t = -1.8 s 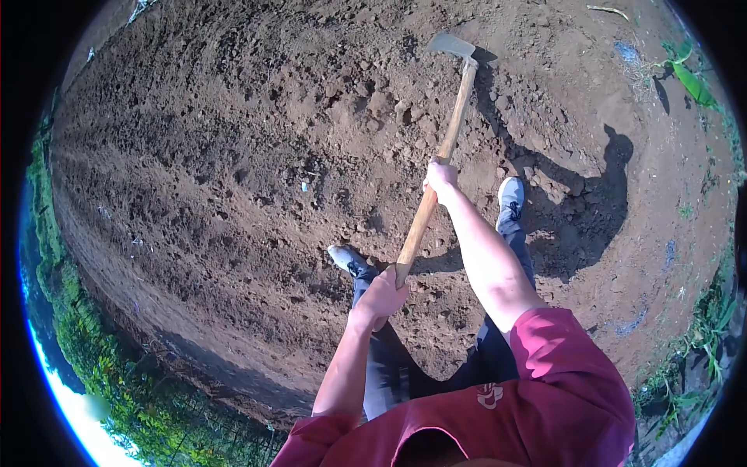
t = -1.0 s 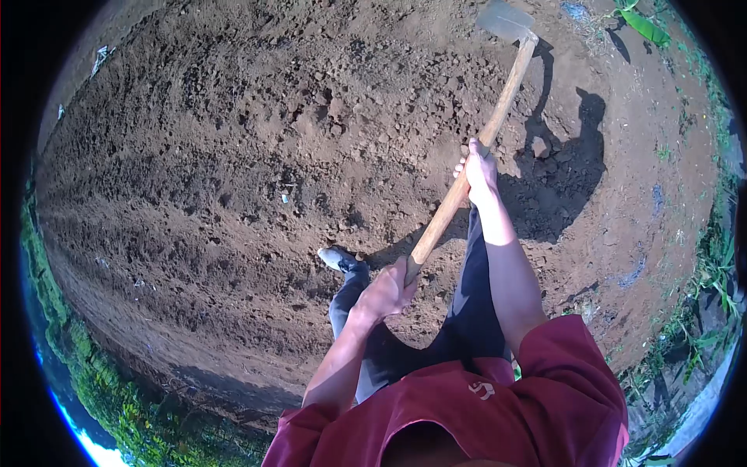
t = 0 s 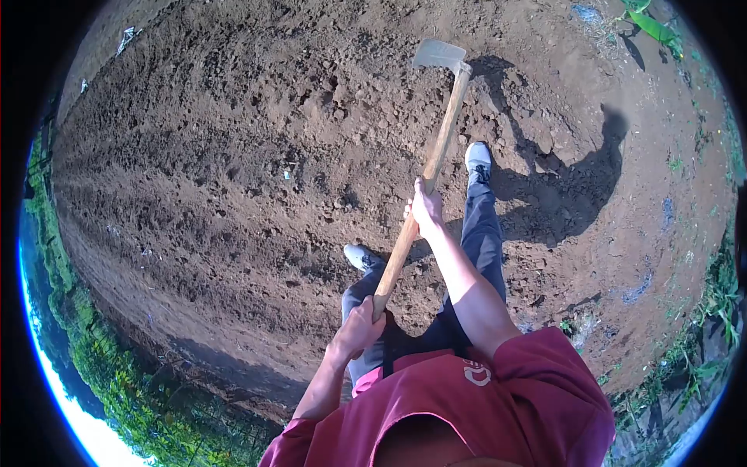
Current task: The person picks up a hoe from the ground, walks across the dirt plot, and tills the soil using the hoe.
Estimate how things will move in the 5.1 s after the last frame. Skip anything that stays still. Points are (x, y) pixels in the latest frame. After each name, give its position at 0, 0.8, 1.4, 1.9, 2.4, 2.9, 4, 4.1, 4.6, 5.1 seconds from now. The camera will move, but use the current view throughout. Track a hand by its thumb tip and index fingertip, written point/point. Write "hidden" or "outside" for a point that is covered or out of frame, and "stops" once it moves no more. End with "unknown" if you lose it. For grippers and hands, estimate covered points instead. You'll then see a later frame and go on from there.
wooden-handled hoe: (435, 161) (481, 107) (454, 145) (481, 192) (448, 351) (348, 281) (322, 81) (305, 117) (549, 161) (570, 87)
left hand: (387, 313)/(375, 307) (438, 202)/(428, 198) (391, 295)/(381, 286) (372, 360)/(361, 343) (287, 422)/(282, 407) (237, 403)/(226, 388) (155, 253)/(155, 230) (146, 283)/(146, 257) (251, 224)/(249, 188) (509, 108)/(494, 102)
right hand: (420, 176)/(417, 188) (467, 118)/(462, 132) (438, 163)/(434, 176) (461, 193)/(451, 206) (456, 244)/(445, 251) (331, 209)/(321, 216) (320, 79)/(309, 91) (317, 101)/(306, 111) (516, 136)/(498, 136) (556, 94)/(549, 99)

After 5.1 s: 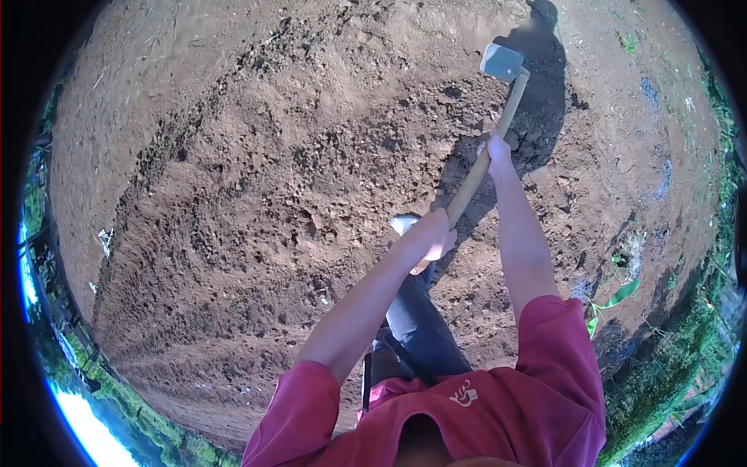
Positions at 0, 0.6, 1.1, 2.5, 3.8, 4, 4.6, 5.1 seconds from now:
wooden-handled hoe: (501, 130) (470, 148) (441, 173) (421, 233) (314, 332) (306, 365) (296, 414) (268, 307)
left hand: (453, 233)/(439, 227) (431, 250)/(421, 246) (428, 289)/(417, 285) (393, 364)/(386, 355) (350, 421)/(344, 417) (343, 439)/(339, 431) (307, 466)/(303, 457) (259, 398)/(255, 388)
right hand: (491, 129)/(488, 138) (458, 153)/(456, 164) (433, 176)/(435, 189) (420, 218)/(419, 228) (327, 317)/(335, 322) (320, 340)/(328, 341) (302, 370)/(307, 373) (288, 279)/(288, 285)

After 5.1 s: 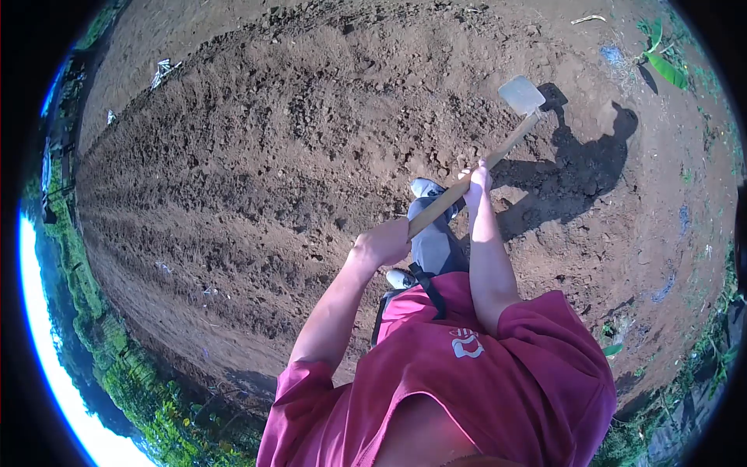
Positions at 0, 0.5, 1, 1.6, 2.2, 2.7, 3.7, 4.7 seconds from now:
wooden-handled hoe: (493, 159) (459, 114) (386, 142) (369, 178) (428, 143) (398, 150) (449, 126) (406, 181)
left hand: (409, 242)/(402, 231) (391, 155)/(389, 153) (342, 220)/(339, 216) (324, 278)/(318, 272) (385, 172)/(384, 172) (356, 231)/(352, 226) (394, 192)/(392, 193) (352, 287)/(345, 283)
right hand: (485, 158)/(474, 164) (454, 119)/(448, 125) (384, 147)/(381, 158) (369, 184)/(368, 194) (445, 128)/(443, 134) (395, 157)/(395, 166) (451, 134)/(448, 142) (401, 194)/(398, 205)

